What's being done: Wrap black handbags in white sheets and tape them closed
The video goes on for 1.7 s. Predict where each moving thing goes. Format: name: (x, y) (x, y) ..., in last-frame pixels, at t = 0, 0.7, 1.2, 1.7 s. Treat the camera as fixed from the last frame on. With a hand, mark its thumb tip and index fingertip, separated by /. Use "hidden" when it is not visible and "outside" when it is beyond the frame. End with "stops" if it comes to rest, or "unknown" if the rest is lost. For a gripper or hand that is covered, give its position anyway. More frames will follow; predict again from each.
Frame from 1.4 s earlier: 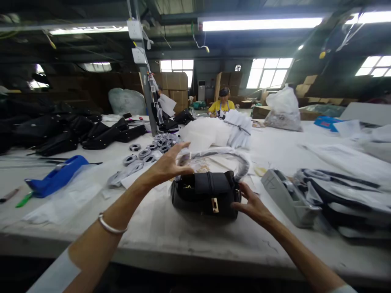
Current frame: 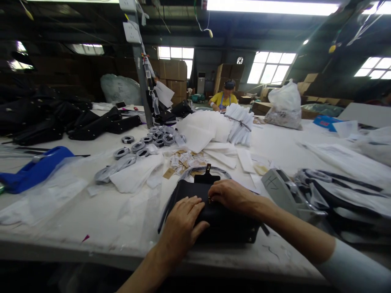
left hand: (205, 220)/(206, 205) (205, 224)/(206, 212) (203, 234)/(206, 204) (197, 225)/(209, 210)
right hand: (214, 197)/(209, 200) (210, 203)/(210, 207) (228, 225)/(215, 194) (232, 225)/(212, 212)

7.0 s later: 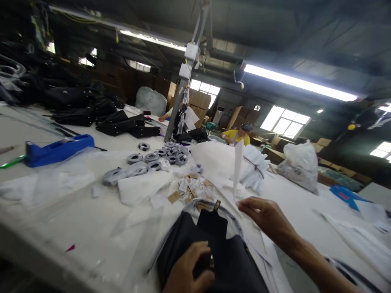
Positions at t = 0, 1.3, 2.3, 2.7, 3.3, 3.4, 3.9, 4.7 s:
black handbag with gold clasp: (211, 256) (199, 274) (216, 291) (218, 284) (221, 289) (217, 290) (217, 286) (213, 291)
white wrapping sheet: (238, 169) (198, 228) (207, 236) (213, 263) (221, 261) (219, 261) (218, 259) (214, 255)
left hand: (214, 273)/(212, 252) (186, 236)/(195, 249) (211, 287)/(216, 284) outside outside outside (215, 274)/(213, 253) (213, 269)/(212, 251)
right hand: (240, 206)/(236, 208) (213, 180)/(208, 181) (237, 268)/(214, 250) outside/(211, 276) outside/(216, 275) outside/(216, 279) outside/(222, 278) (219, 275)/(221, 284)

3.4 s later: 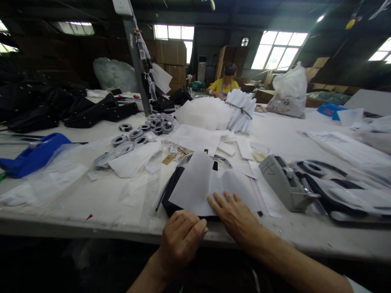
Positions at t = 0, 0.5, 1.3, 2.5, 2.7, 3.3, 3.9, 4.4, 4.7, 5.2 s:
white wrapping sheet: (209, 188) (206, 187) (204, 185) (206, 189) (205, 190) (207, 190) (206, 189) (203, 189) stops
left hand: (205, 225)/(211, 221) (206, 196)/(203, 185) (205, 194)/(204, 184) (205, 203)/(210, 199) (205, 203)/(210, 198) (206, 202)/(211, 201) (203, 199)/(203, 200) (204, 204)/(208, 203) (210, 214)/(212, 205) (203, 214)/(213, 201)
right hand: (222, 210)/(208, 198) (223, 211)/(209, 196) (207, 195)/(211, 200) (205, 198)/(204, 194) (205, 198)/(203, 195) (207, 198)/(210, 203) (206, 200)/(202, 196) (206, 198)/(202, 195) (209, 196)/(202, 196) (211, 196)/(202, 192)

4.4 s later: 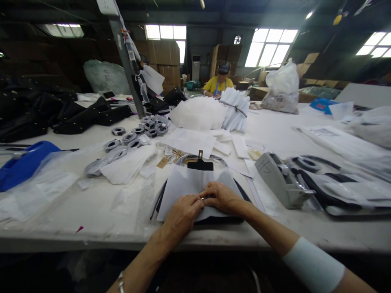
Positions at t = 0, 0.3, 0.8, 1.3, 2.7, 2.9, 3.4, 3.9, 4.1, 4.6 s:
white foam strip: (241, 147) (241, 147) (241, 147) (241, 147) (243, 138) (222, 152) (197, 194) (236, 162) stops
left hand: (200, 208)/(204, 207) (206, 217)/(208, 209) (200, 218)/(210, 204) (203, 216)/(210, 202) unknown
right hand: (203, 202)/(198, 198) (205, 199)/(198, 199) (207, 199)/(198, 195) (209, 199)/(200, 194) (253, 147)/(251, 135) (236, 174)/(232, 150) (215, 210)/(204, 191) (218, 170)/(214, 168) (197, 189)/(194, 187) (201, 188)/(192, 182)

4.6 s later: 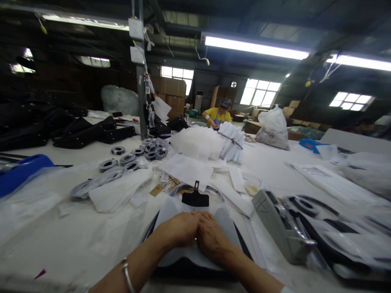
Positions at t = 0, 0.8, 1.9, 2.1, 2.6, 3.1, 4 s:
left hand: (192, 229)/(198, 226) (188, 219)/(192, 219) (190, 215)/(190, 215) (191, 215)/(190, 214) (187, 213)/(189, 212) (187, 214)/(189, 214) (182, 213)/(187, 215)
right hand: (195, 226)/(186, 217) (197, 222)/(197, 221) (194, 206)/(197, 214) (193, 205)/(197, 212) (196, 206)/(201, 191) (194, 206)/(201, 189) (196, 212)/(189, 209)

